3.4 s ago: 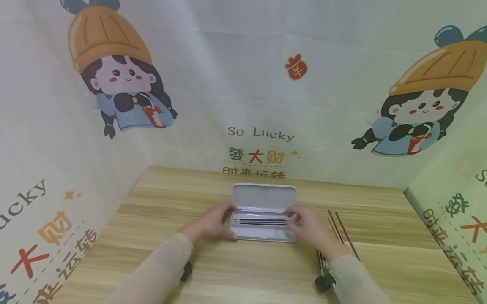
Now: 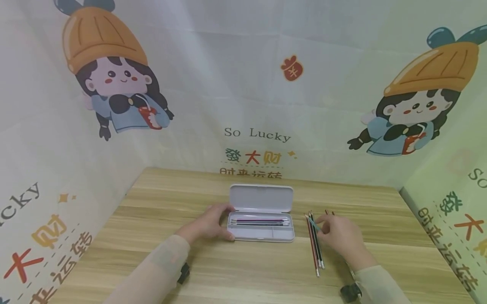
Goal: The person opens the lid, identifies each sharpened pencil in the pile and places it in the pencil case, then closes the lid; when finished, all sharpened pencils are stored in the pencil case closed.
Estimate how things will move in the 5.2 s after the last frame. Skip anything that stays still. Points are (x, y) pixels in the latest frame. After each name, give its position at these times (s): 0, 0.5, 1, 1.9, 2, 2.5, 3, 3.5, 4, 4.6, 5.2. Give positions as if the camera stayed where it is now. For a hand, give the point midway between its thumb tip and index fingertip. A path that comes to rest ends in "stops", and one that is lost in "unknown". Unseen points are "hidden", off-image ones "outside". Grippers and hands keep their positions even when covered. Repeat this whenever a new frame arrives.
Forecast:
teal pencil: (324, 236) (314, 230) (296, 223) (269, 217) (263, 217) (257, 222) stops
right hand: (306, 224) (296, 223) (283, 219) (257, 214) (254, 214) (245, 217) (247, 213) (264, 215) (282, 213) (295, 218) (304, 221)

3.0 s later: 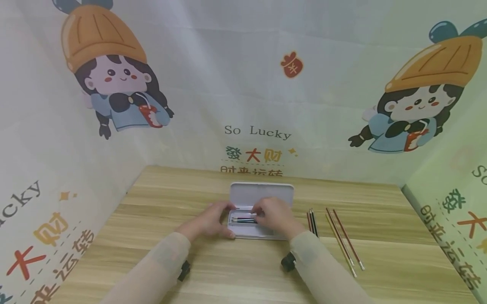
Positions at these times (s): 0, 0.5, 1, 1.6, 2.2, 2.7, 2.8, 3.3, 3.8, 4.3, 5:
dark green pencil: (318, 239) (318, 239) (318, 239) (318, 239) (318, 238) (324, 239) (324, 239) (325, 240) (327, 238) (322, 230) (301, 226)
right hand: (248, 211) (264, 213) (282, 211) (296, 216) (305, 219) (307, 220) (307, 220) (307, 221) (309, 221) (305, 220) (286, 218)

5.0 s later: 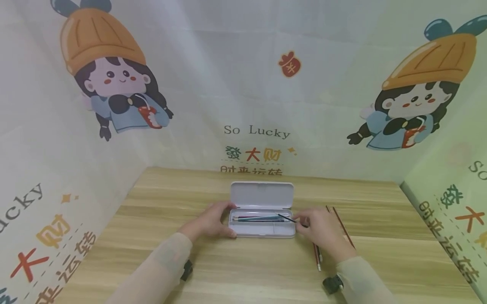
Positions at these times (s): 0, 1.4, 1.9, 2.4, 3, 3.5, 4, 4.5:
dark green pencil: (301, 224) (262, 216) stops
right hand: (286, 216) (251, 212) (250, 211) (254, 211) (276, 213) (295, 215) (304, 217) (304, 217)

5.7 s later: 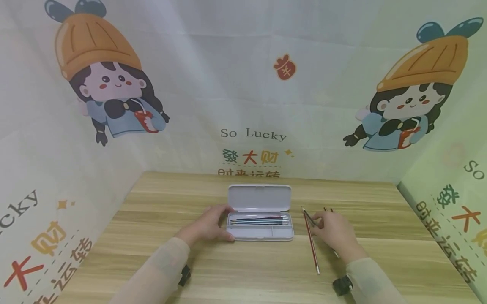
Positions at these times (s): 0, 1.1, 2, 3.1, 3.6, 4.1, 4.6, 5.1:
black striped pencil: (320, 233) (301, 225) (269, 220) (258, 220) stops
right hand: (303, 220) (288, 219) (261, 216) (248, 215) (258, 194) (272, 185) (274, 190) (278, 197)

